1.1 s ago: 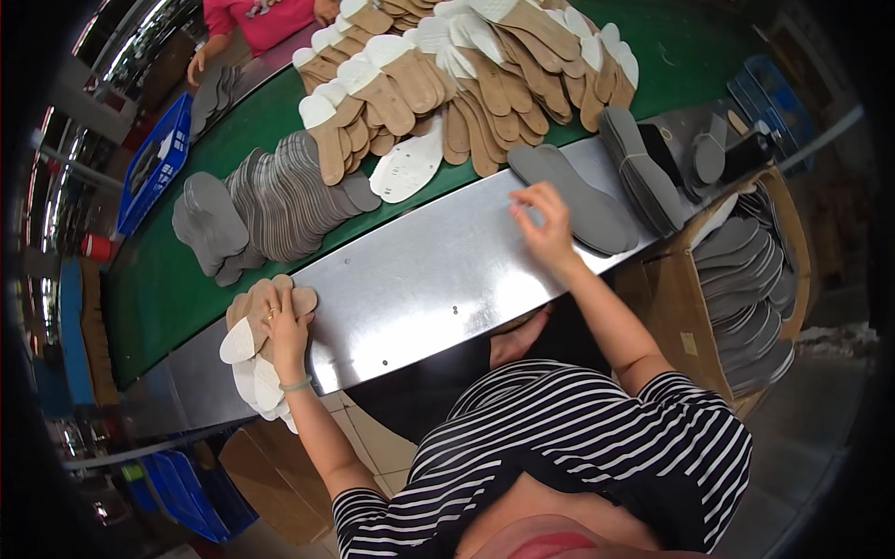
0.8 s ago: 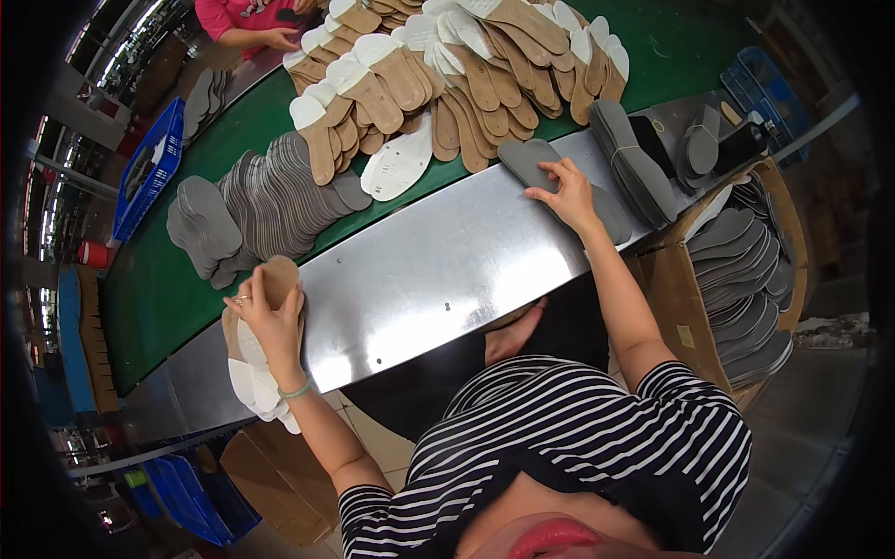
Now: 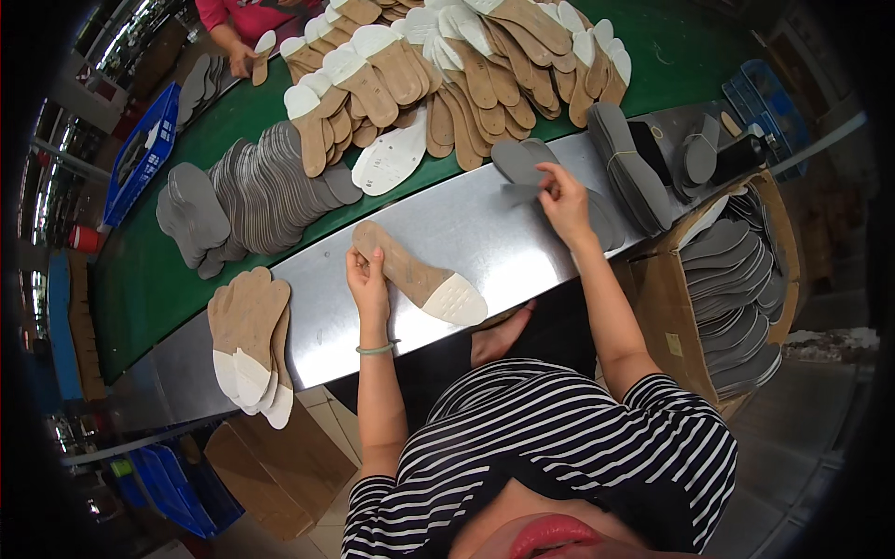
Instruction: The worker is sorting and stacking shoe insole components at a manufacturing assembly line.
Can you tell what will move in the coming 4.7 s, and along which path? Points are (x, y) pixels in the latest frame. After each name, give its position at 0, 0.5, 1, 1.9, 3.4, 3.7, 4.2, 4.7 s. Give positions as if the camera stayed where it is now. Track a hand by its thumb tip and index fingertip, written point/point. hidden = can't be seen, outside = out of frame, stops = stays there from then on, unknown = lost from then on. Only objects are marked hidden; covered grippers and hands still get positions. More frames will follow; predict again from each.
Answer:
tan insole board with white toe: (417, 275) (422, 270) (431, 301) (437, 304) hidden (437, 272) (421, 229) hidden
gray foam insole: (548, 182) (560, 252) (438, 286) (435, 289) (431, 303) (427, 304) (426, 286) (426, 283)
left hand: (377, 248)/(371, 242) (368, 235)/(377, 218) (352, 240)/(408, 219) (360, 245)/(415, 224) (379, 261)/(358, 234) (428, 282)/(422, 246) (420, 280)/(416, 253) (418, 280)/(416, 253)
right hand: (536, 191)/(538, 176) (558, 222)/(552, 221) (424, 256)/(426, 267) (428, 255)/(431, 268) (456, 284)/(460, 280) (449, 285)/(442, 264) (452, 247)/(459, 242) (455, 235)/(470, 212)

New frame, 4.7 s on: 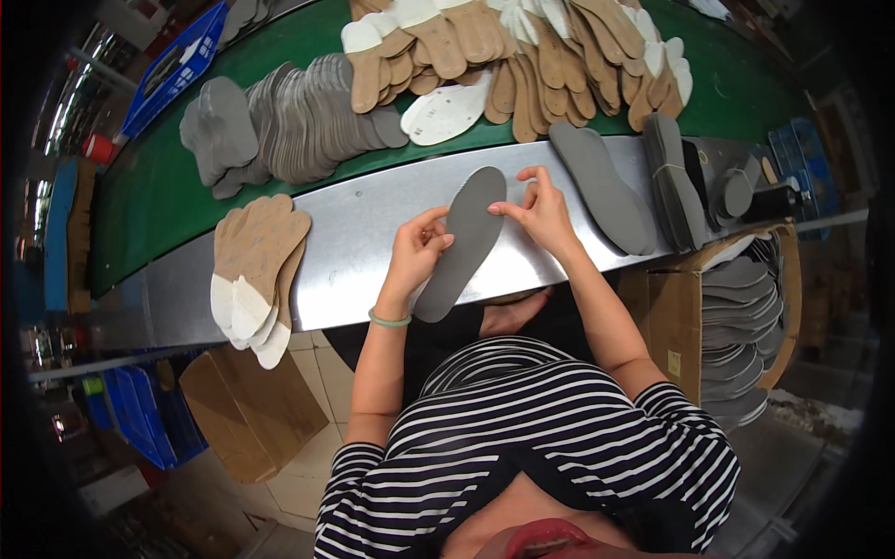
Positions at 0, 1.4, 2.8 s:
tan insole board with white toe: (257, 273) (345, 254) (461, 242)
gray foam insole: (601, 189) (591, 185) (487, 229)
left hand: (452, 240)/(455, 212) (336, 215)/(308, 190) (409, 166)/(466, 158)
right hand: (500, 203)/(520, 185) (581, 174)/(592, 153) (477, 193)/(481, 207)

